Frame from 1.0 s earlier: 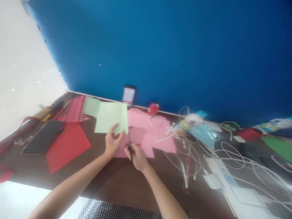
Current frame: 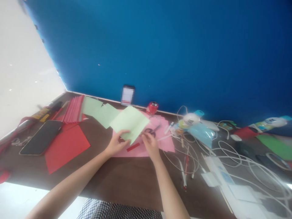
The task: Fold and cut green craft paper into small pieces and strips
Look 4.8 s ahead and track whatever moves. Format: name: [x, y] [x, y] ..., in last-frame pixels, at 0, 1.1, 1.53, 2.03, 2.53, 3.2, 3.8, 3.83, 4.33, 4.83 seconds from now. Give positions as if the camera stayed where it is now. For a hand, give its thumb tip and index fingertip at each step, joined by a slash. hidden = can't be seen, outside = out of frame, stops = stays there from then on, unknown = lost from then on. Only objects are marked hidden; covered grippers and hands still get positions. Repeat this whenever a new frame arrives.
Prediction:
light green paper sheet: [130, 123] [139, 123] [135, 125] [136, 126] [131, 123] [134, 125] [132, 125] [132, 125] [134, 126] [134, 128]
left hand: [129, 140]/[130, 133] [128, 137]/[124, 133] [131, 137]/[133, 140] [131, 138]/[131, 133] [126, 133]/[128, 135] [123, 128]/[130, 135] [129, 137]/[130, 135] [129, 138]/[130, 136] [130, 138]/[131, 140] [128, 136]/[129, 138]
right hand: [143, 135]/[142, 133] [143, 134]/[143, 134] [136, 138]/[135, 137] [133, 140]/[134, 136] [137, 137]/[137, 136] [145, 134]/[143, 138] [138, 138]/[136, 137] [137, 138]/[135, 137] [134, 140]/[135, 132] [136, 138]/[136, 134]

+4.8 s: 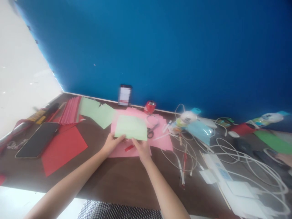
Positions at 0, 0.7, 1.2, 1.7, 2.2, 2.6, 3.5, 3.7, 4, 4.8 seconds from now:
left hand: [125, 136]/[126, 138] [125, 135]/[125, 135] [125, 135]/[124, 136] [127, 136]/[125, 132] [127, 137]/[128, 136] [126, 134]/[128, 136] [126, 136]/[128, 137] [125, 135]/[127, 136] [125, 134]/[127, 137] [125, 140]/[129, 139]
right hand: [133, 138]/[133, 134] [136, 136]/[135, 142] [136, 136]/[136, 143] [134, 136]/[133, 140] [132, 137]/[134, 131] [133, 136]/[134, 134] [136, 135]/[137, 139] [139, 134]/[139, 143] [144, 132]/[140, 140] [133, 141]/[129, 141]

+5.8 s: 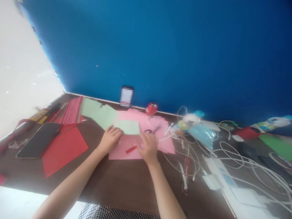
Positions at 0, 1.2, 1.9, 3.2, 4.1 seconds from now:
light green paper sheet: [126, 127] [136, 131] [132, 134] [132, 153] [124, 135]
left hand: [118, 135]/[123, 135] [120, 136]/[124, 130] [123, 140]/[127, 140] [127, 142]/[128, 147] [132, 153]/[133, 150]
right hand: [140, 139]/[141, 133] [144, 139]/[140, 139] [128, 145]/[129, 142] [132, 142]/[131, 143] [138, 139]/[142, 132]

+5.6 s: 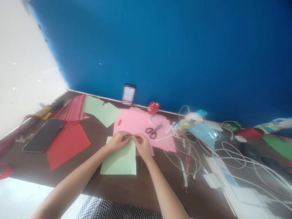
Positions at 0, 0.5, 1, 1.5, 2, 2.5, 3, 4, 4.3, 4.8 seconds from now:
light green paper sheet: [120, 158] [120, 158] [119, 159] [119, 159] [120, 158] [120, 157] [120, 156] [124, 144] stops
left hand: [130, 137]/[133, 136] [130, 136]/[132, 138] [130, 136]/[132, 138] [129, 136]/[131, 138] [129, 135]/[131, 138] [130, 135]/[131, 138] [129, 136]/[130, 138] [131, 126]/[131, 130] stops
right hand: [134, 137]/[133, 136] [134, 136]/[133, 137] [134, 137]/[133, 138] [133, 137]/[133, 138] [133, 136]/[133, 137] [133, 137]/[133, 138] [133, 137]/[133, 138] [134, 126]/[133, 126] stops

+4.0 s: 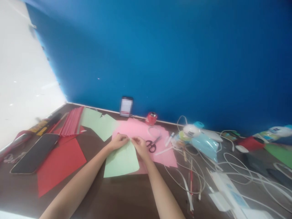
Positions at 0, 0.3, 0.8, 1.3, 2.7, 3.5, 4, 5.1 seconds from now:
light green paper sheet: [122, 160] [122, 161] [122, 160] [121, 159] [123, 158] [124, 155] [124, 156] [125, 153]

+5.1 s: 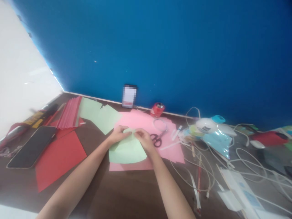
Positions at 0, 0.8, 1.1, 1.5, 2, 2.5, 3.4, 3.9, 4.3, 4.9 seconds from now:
light green paper sheet: [127, 148] [128, 148] [128, 147] [127, 147] [127, 147] [129, 139] [133, 127] [128, 132] stops
left hand: [131, 132]/[130, 135] [132, 133]/[129, 136] [131, 132]/[130, 135] [132, 133]/[130, 135] [131, 132]/[130, 134] [128, 129]/[131, 123] [126, 126]/[128, 122] [123, 124]/[127, 122] [125, 126]/[126, 124] [126, 124]/[126, 122]
right hand: [134, 134]/[135, 133] [135, 133]/[135, 133] [134, 134]/[135, 134] [135, 134]/[135, 134] [135, 134]/[135, 135] [137, 132]/[137, 133] [146, 127]/[145, 128] [144, 128]/[143, 132] [142, 129]/[142, 131] [142, 129]/[142, 128]

